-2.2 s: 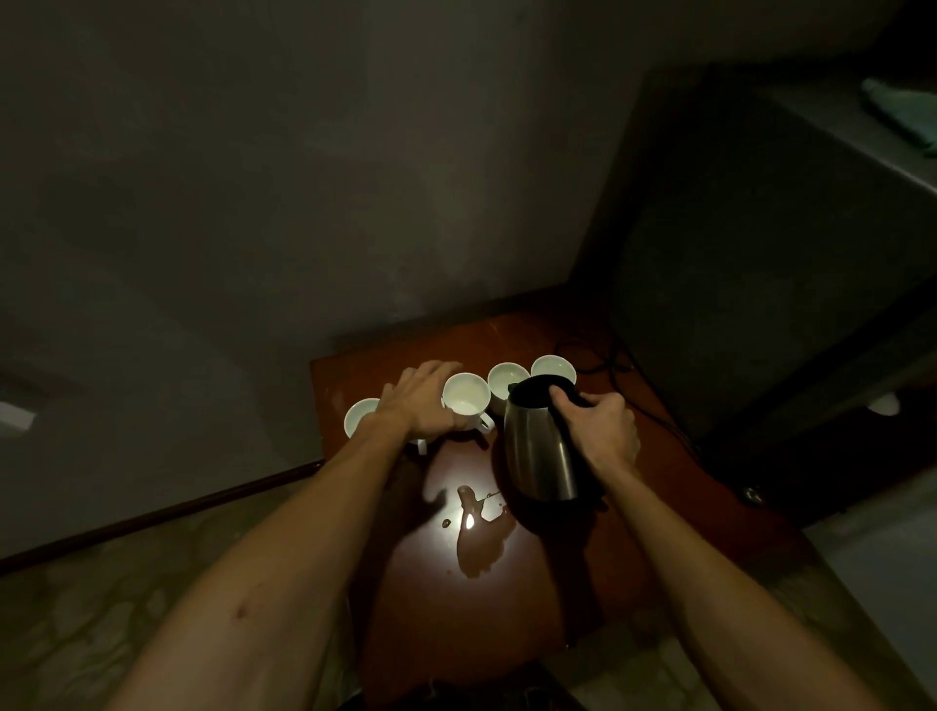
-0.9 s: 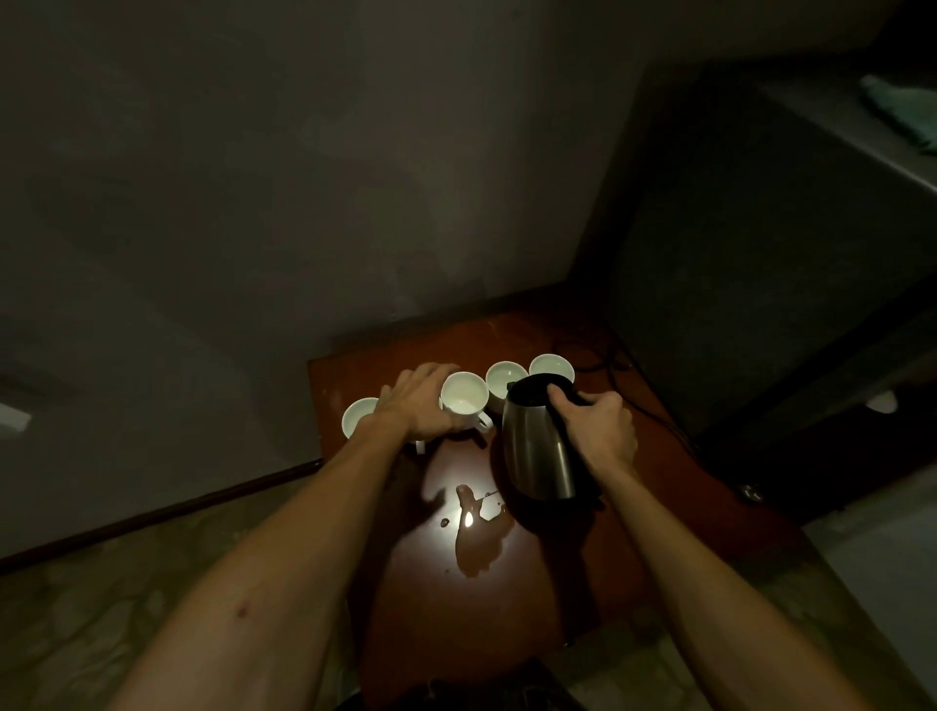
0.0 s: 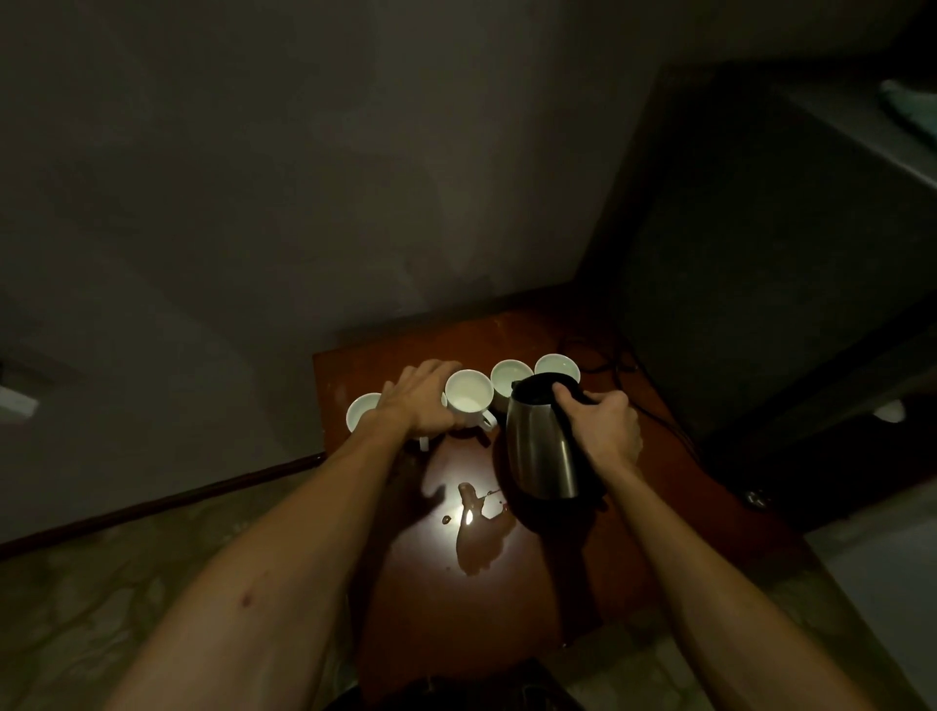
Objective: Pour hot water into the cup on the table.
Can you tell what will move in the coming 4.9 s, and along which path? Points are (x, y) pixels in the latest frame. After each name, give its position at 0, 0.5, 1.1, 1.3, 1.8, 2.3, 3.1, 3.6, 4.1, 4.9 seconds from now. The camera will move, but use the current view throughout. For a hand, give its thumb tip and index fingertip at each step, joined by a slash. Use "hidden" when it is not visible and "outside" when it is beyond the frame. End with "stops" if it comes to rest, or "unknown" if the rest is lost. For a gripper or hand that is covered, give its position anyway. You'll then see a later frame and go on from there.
stainless steel electric kettle: (548, 434) (548, 434) (546, 436) (545, 436) (550, 439) (530, 453) (507, 448) (506, 455) (503, 449) (506, 443)
left hand: (472, 420)/(460, 361) (480, 418)/(465, 359) (476, 417)/(461, 360) (478, 418)/(463, 359) (459, 419)/(451, 362) (432, 440)/(432, 374) (415, 433)/(408, 374) (413, 423)/(418, 363) stops
right hand: (556, 384)/(581, 398) (558, 384)/(581, 398) (557, 387)/(583, 395) (558, 385)/(586, 396) (579, 399)/(601, 405) (556, 409)/(581, 408) (523, 396)/(549, 400) (522, 404)/(551, 412) (517, 397)/(548, 410) (523, 392)/(549, 400)

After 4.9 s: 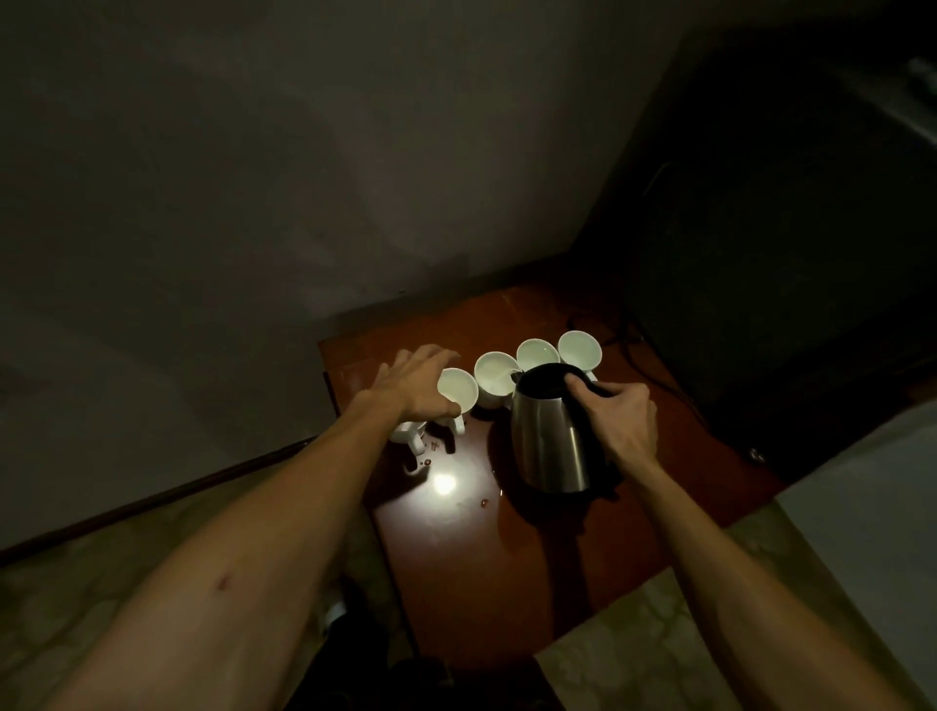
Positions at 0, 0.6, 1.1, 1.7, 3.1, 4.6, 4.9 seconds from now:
right hand: (572, 376)/(590, 380) (573, 376)/(589, 382) (574, 373)/(593, 383) (570, 366)/(588, 379) (570, 368)/(589, 377) (565, 360)/(590, 376) (561, 358)/(586, 376)

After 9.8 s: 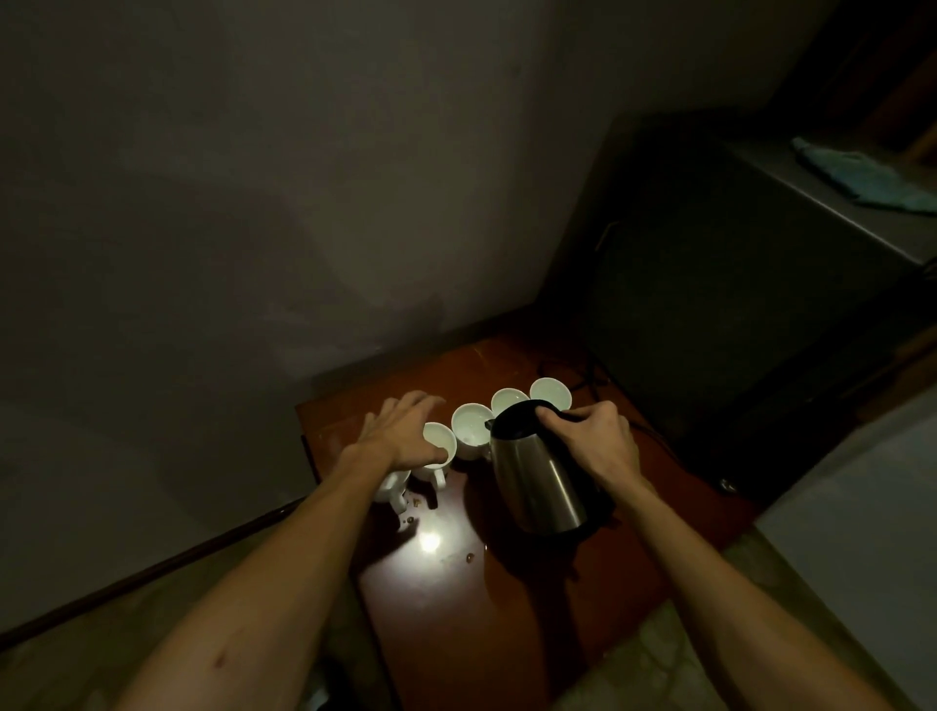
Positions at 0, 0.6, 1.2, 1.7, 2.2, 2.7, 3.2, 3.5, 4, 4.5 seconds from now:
stainless steel electric kettle: (537, 466) (535, 463) (535, 464) (538, 465) (534, 466) (533, 465) (534, 466) (532, 463) (503, 495) (492, 498)
left hand: (445, 455)/(443, 395) (445, 453)/(443, 394) (444, 453)/(443, 395) (445, 456)/(444, 398) (442, 457)/(440, 397) (444, 458)/(444, 400) (445, 456)/(443, 400) (435, 460)/(434, 401) (438, 474)/(423, 415) (427, 477)/(419, 415)
right hand: (531, 409)/(556, 423) (533, 405)/(556, 421) (536, 405)/(558, 420) (534, 408)/(554, 419) (530, 407)/(555, 421) (526, 406)/(556, 420) (530, 409)/(558, 421) (541, 414)/(554, 415) (520, 455)/(528, 442) (499, 452)/(511, 443)

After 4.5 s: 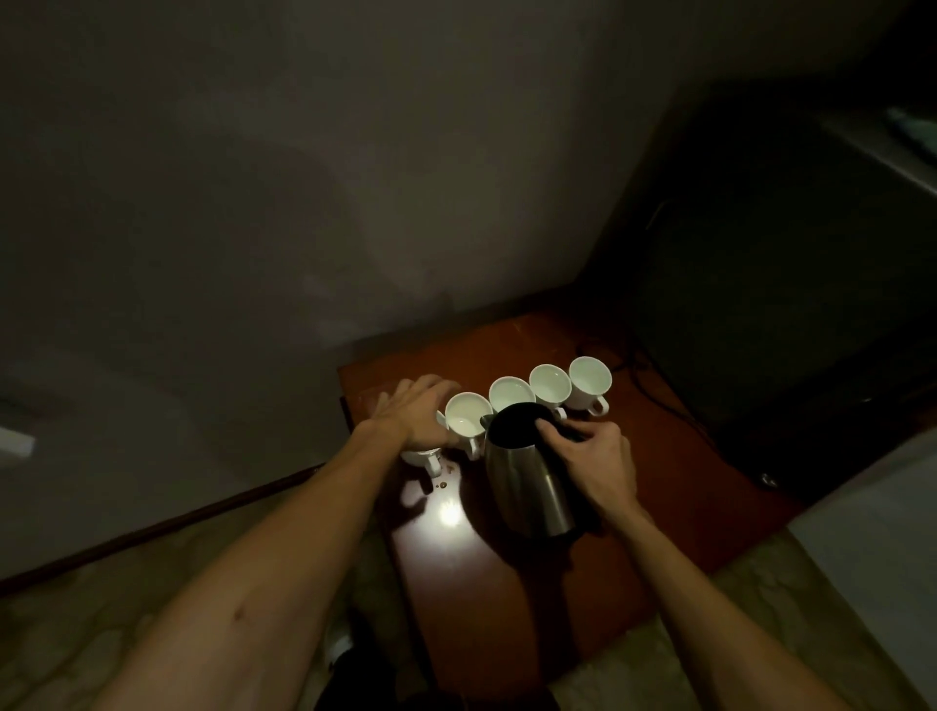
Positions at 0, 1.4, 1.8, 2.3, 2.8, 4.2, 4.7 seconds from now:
left hand: (466, 442)/(460, 382) (471, 442)/(466, 384) (471, 442)/(462, 385) (468, 443)/(457, 382) (458, 443)/(450, 385) (456, 445)/(446, 387) (447, 444)/(441, 389)
right hand: (539, 424)/(550, 417) (528, 409)/(547, 411) (525, 408)/(542, 411) (519, 405)/(535, 411) stops

